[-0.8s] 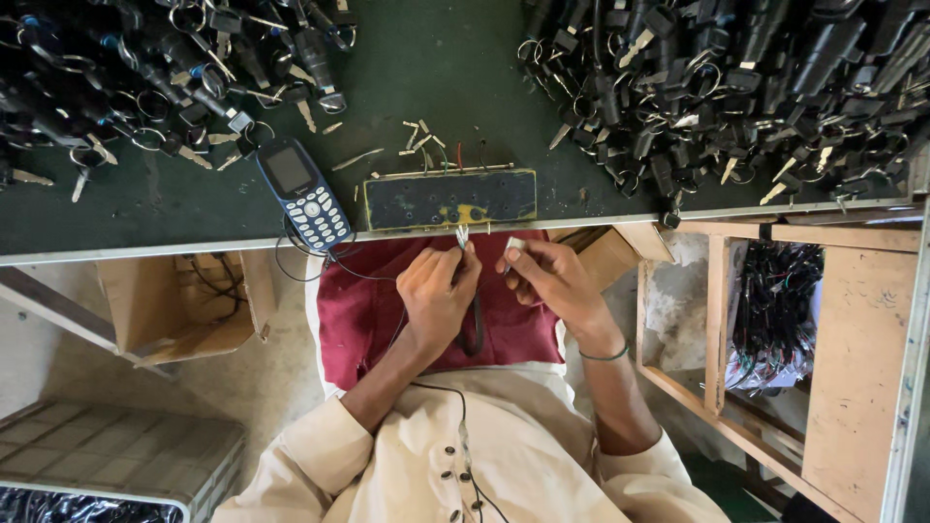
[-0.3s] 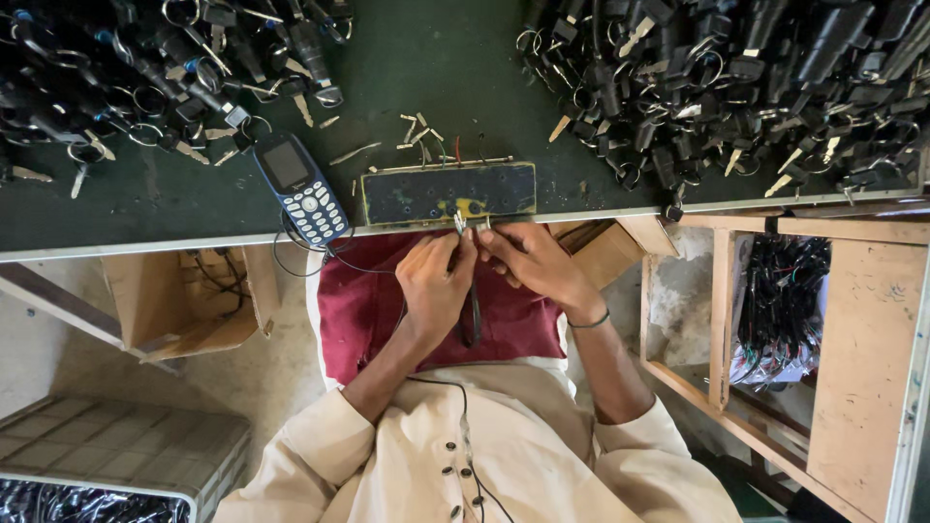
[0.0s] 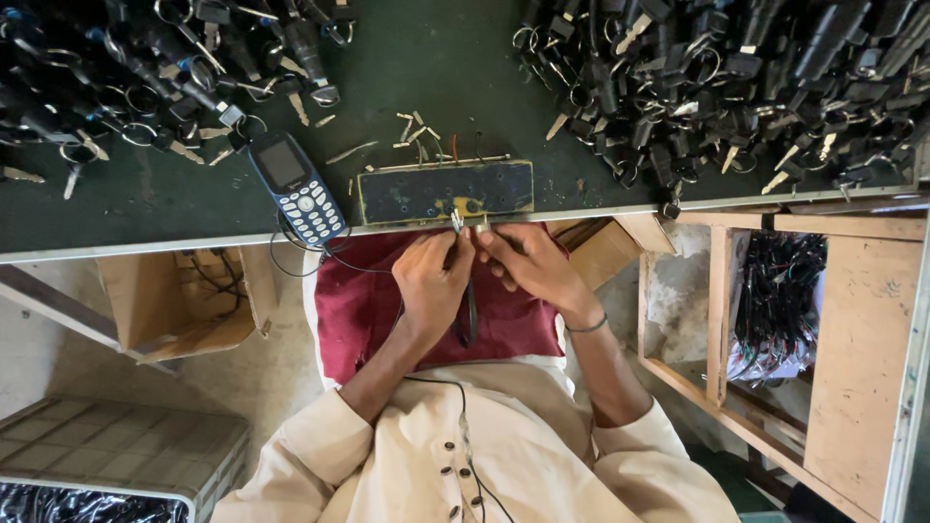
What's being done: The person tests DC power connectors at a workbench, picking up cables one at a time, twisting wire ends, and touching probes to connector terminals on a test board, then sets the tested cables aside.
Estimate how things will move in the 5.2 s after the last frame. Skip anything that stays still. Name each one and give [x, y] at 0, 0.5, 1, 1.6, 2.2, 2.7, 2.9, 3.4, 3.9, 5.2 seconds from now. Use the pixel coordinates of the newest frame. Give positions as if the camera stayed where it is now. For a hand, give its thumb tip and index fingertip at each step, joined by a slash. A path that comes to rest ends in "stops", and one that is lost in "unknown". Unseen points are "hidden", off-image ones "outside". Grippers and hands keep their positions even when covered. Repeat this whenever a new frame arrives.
black ignition switch with cable and white connector: [469, 308] [459, 302] [459, 302] [458, 305] [454, 303] [455, 304] [455, 304] [452, 305] [452, 284] [543, 269]
left hand: [466, 233]/[458, 244] [440, 237]/[435, 245] [445, 241]/[440, 247] [447, 233]/[441, 244] [432, 228]/[427, 245] [432, 230]/[431, 247] [431, 231]/[427, 250] [425, 229]/[429, 253] [461, 238]/[480, 245] [523, 296]/[534, 266]
right hand: [484, 233]/[478, 252] [472, 234]/[466, 240] [475, 229]/[469, 237] [469, 232]/[464, 239] [464, 232]/[462, 233] [465, 230]/[465, 233] [466, 232]/[464, 233] [460, 232]/[457, 234] [508, 275]/[488, 258] [572, 277]/[556, 260]

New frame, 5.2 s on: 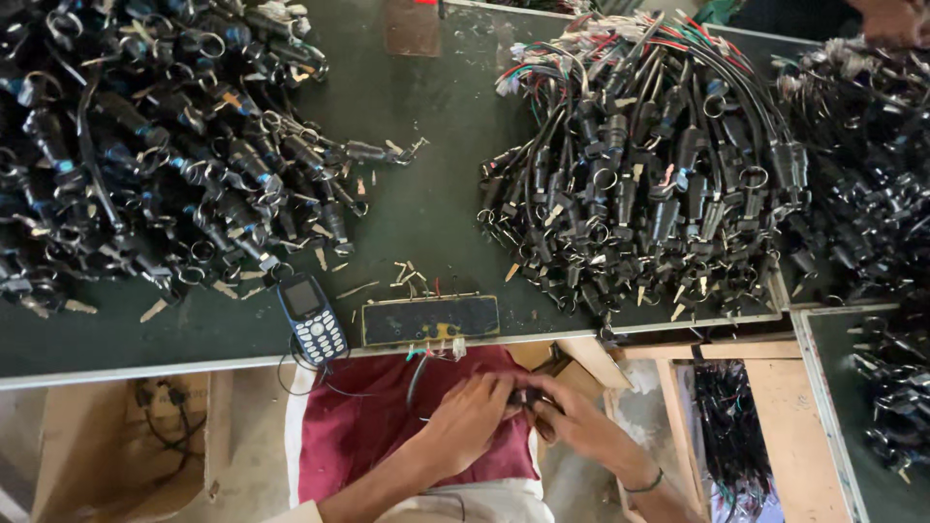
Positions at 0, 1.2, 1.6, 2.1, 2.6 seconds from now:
black ignition switch with cable and white connector: [511, 398] [505, 392] [498, 403] [481, 461] [297, 115]
black-headed key on ring: [535, 397] [574, 366] [530, 382] hidden hidden
left hand: [496, 422]/[504, 393] [509, 406]/[511, 381] [504, 416]/[506, 388] [534, 470]/[537, 420] [320, 197]/[349, 147]
right hand: [538, 406]/[522, 391] [551, 361]/[561, 345] [531, 385]/[522, 368] [601, 392]/[577, 351] [696, 326]/[687, 302]

